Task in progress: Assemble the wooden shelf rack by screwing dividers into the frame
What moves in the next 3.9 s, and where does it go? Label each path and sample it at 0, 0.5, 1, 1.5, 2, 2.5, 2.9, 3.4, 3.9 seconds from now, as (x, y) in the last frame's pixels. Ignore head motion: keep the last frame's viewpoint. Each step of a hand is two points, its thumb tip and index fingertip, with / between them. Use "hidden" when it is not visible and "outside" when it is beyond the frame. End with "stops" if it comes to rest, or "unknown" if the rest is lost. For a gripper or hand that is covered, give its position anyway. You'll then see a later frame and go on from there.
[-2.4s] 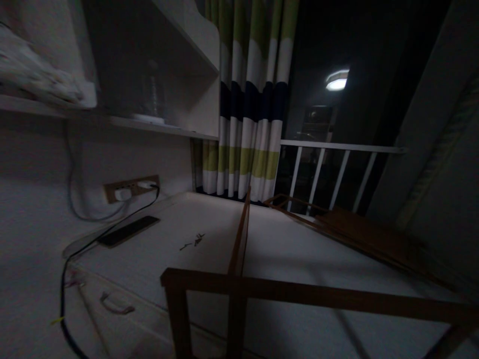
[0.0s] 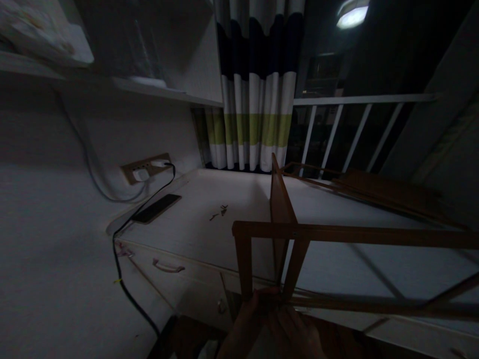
right hand: (281, 327)/(269, 317) (274, 321)/(271, 311) (267, 313)/(270, 316) (266, 312)/(274, 317) (264, 310)/(272, 319) (266, 306)/(270, 315) (267, 304)/(272, 316) (264, 303)/(269, 312) (269, 305)/(268, 311)

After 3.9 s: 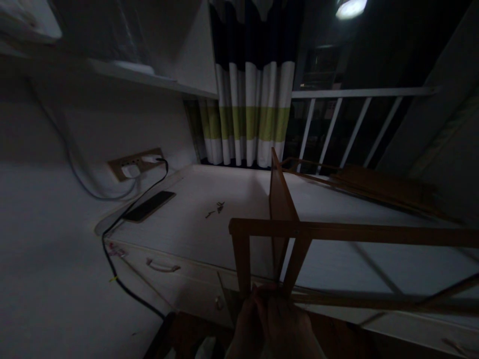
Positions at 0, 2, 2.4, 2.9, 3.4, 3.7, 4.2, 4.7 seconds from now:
right hand: (268, 305)/(266, 310) (271, 305)/(264, 303) (271, 306)/(264, 300) (266, 309)/(268, 314) (269, 313)/(271, 314) (269, 313)/(269, 315) (268, 311)/(265, 313) (269, 310)/(267, 320)

